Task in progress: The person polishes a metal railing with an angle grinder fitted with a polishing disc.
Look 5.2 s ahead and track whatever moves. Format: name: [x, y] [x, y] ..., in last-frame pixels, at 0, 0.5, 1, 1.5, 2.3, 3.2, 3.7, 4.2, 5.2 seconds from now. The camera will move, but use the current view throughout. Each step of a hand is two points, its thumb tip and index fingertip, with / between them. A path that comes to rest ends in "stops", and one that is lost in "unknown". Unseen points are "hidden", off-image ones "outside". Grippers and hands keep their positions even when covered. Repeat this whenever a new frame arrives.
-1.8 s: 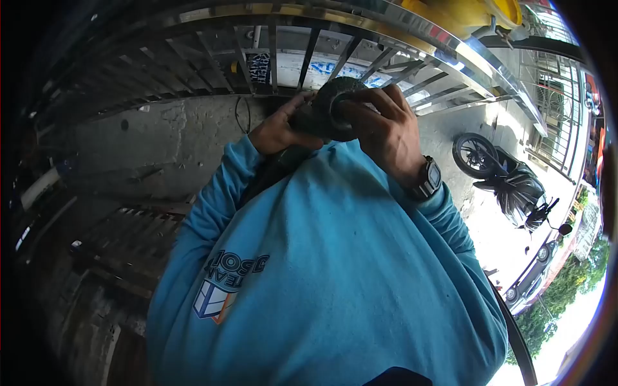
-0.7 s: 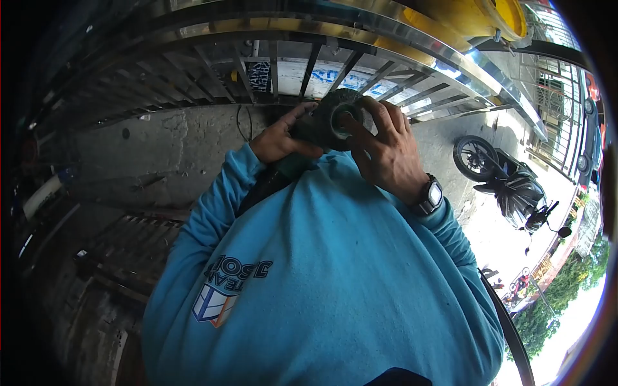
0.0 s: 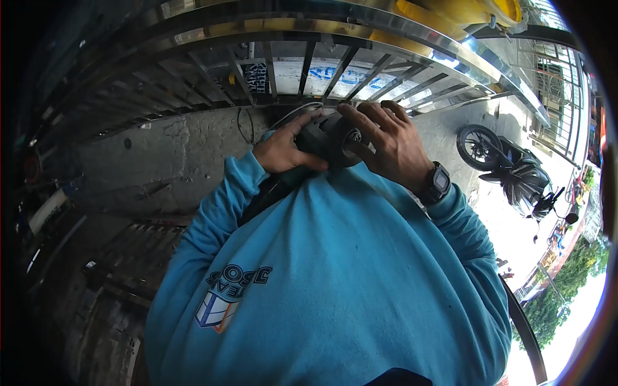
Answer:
green angle grinder with polishing disc: [304, 159] [317, 172] [350, 209] [388, 228] [408, 197] [393, 195] [390, 205] [447, 219] [487, 163]
green polishing compound block: hidden [333, 142] [333, 142] [333, 142] [333, 142] [334, 140] [341, 157] [405, 169] [457, 163]
left hand: [324, 169]/[324, 115] [330, 187]/[331, 144] [354, 216]/[356, 174] [400, 232]/[401, 203] [423, 192]/[414, 178] [334, 147]/[327, 133] [344, 157]/[338, 159] [409, 159]/[410, 164] [438, 173]/[474, 171]
right hand: [349, 149]/[343, 107] [337, 168]/[350, 151] [375, 180]/[380, 183] [427, 236]/[447, 220] [422, 200]/[402, 182] [403, 203]/[385, 186] [399, 204]/[382, 191] [462, 224]/[450, 199] [501, 162]/[490, 149]

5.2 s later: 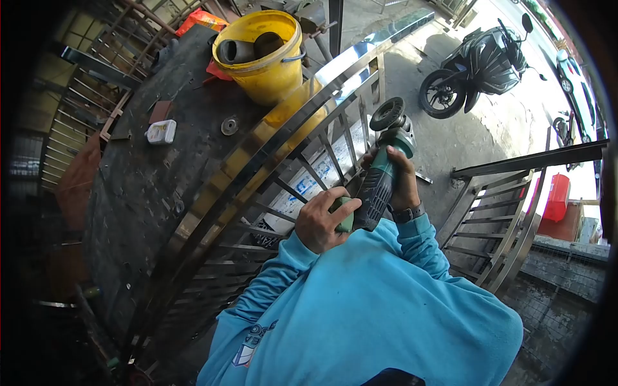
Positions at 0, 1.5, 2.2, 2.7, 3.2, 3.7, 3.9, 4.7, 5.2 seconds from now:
green angle grinder with polishing disc: [383, 164] [410, 94] [392, 105] [398, 113] [391, 127] [391, 142] [390, 141] [346, 159] [360, 152]
green polishing compound block: [343, 213] [330, 100] [339, 74] [375, 166] [373, 179] [368, 182] [367, 185] [270, 144] [319, 165]
left hand: [350, 225]/[359, 202] [317, 71]/[332, 68] [354, 64]/[350, 54] [406, 168]/[387, 137] [388, 180]/[383, 146] [381, 186]/[376, 158] [379, 186]/[374, 157] [223, 147]/[248, 128] [337, 163]/[319, 152]
right hand: [387, 150]/[378, 150] [405, 87]/[409, 73] [381, 112]/[394, 76] [404, 93]/[386, 95] [389, 111]/[378, 118] [387, 119]/[388, 121] [385, 120]/[390, 119] [331, 161]/[347, 118] [345, 152]/[363, 120]

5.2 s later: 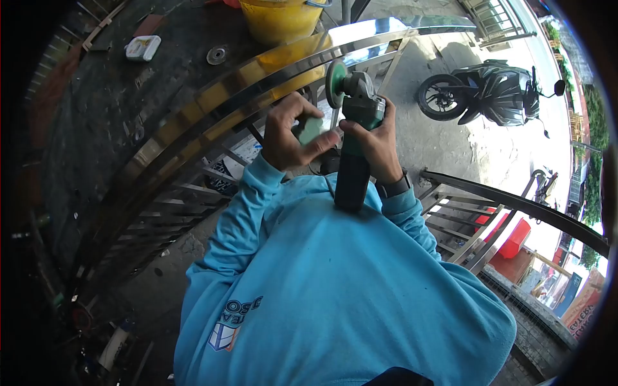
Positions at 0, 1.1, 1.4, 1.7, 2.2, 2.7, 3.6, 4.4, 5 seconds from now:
green angle grinder with polishing disc: [359, 130] [430, 105] [432, 83] [414, 60] [403, 53] [416, 53] [411, 43] [421, 48] [416, 39]
green polishing compound block: [309, 129] [383, 114] hidden hidden hidden hidden hidden hidden hidden
left hand: [335, 137]/[317, 116] [419, 142]/[430, 119] [432, 138]/[432, 104] [439, 100]/[399, 63] [429, 77]/[384, 50] [440, 73]/[395, 51] [435, 57]/[389, 39] [443, 62]/[401, 47] [438, 46]/[395, 39]
right hand: [344, 125]/[374, 97] [428, 90]/[428, 93] [425, 74]/[436, 72] [401, 60]/[413, 38] [391, 50]/[402, 31] [401, 50]/[411, 35] [397, 41]/[403, 22] [408, 48]/[414, 28] [404, 39]/[403, 19]

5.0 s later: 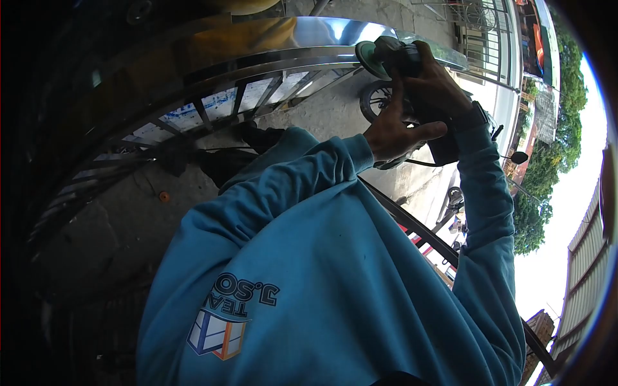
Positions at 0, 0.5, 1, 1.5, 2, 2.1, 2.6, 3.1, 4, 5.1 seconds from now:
green angle grinder with polishing disc: [415, 89] [406, 84] [416, 88] [375, 125] [365, 101] [364, 98] [370, 97] [378, 98] [332, 111] [279, 121]
left hand: [443, 132]/[386, 71] [440, 135]/[377, 68] [441, 126]/[387, 65] [387, 189]/[348, 116] [374, 159]/[345, 93] unknown
right hand: [398, 78]/[411, 48] [385, 76]/[396, 39] [396, 74]/[412, 47] [357, 120]/[383, 85] [351, 96]/[384, 83] [353, 93]/[386, 81] [355, 91]/[387, 80] [363, 89]/[395, 82] [315, 100]/[356, 72] [261, 108]/[308, 73]

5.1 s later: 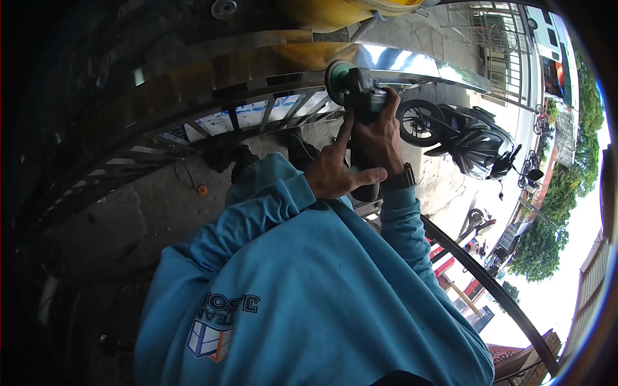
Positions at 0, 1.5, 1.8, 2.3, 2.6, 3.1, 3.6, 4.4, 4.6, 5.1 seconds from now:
green angle grinder with polishing disc: [367, 121] [389, 186] [387, 176] [345, 161] [364, 170] [371, 185] [378, 183] [391, 124] [389, 114] [397, 115]
green polishing compound block: hidden hidden [307, 156] [311, 99] [341, 164] hidden hidden hidden hidden hidden
left hand: [383, 178]/[348, 116] [354, 227]/[379, 203] [333, 167]/[320, 159] [331, 99]/[313, 100] [353, 184]/[341, 161] [340, 231]/[364, 201] [345, 237]/[366, 196] [406, 179]/[369, 100] [408, 169]/[367, 94] [411, 169]/[374, 93]
right hand: [354, 110]/[386, 90] [410, 159]/[397, 160] [394, 158]/[412, 151] [333, 159]/[366, 135] [370, 150]/[379, 139] [393, 159]/[379, 161] [391, 155]/[391, 150] [378, 116]/[402, 79] [373, 108]/[397, 74] [379, 109]/[399, 80]

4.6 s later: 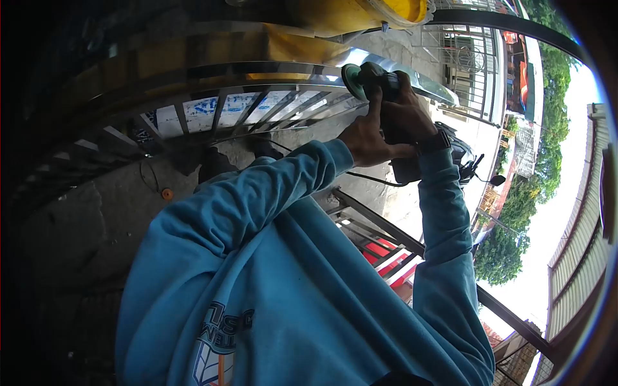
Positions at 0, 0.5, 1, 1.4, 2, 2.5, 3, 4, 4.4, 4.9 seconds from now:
green angle grinder with polishing disc: [391, 109] [397, 111] [394, 108] [392, 102] [401, 113] [404, 114] [387, 99] [395, 104] [397, 113] [400, 176]
left hand: [411, 155]/[371, 91] [413, 156]/[378, 90] [413, 152]/[373, 91] [413, 147]/[371, 83] [419, 151]/[379, 95] [425, 153]/[383, 99] [420, 142]/[365, 85] [427, 147]/[375, 92] [413, 160]/[378, 99] [380, 213]/[395, 187]
right hand: [378, 103]/[398, 77] [381, 104]/[396, 83] [377, 100]/[392, 76] [374, 95]/[386, 71] [383, 104]/[391, 85] [386, 106]/[399, 83] [366, 91]/[377, 64] [376, 98]/[392, 74] [381, 112]/[394, 84] [412, 156]/[402, 158]

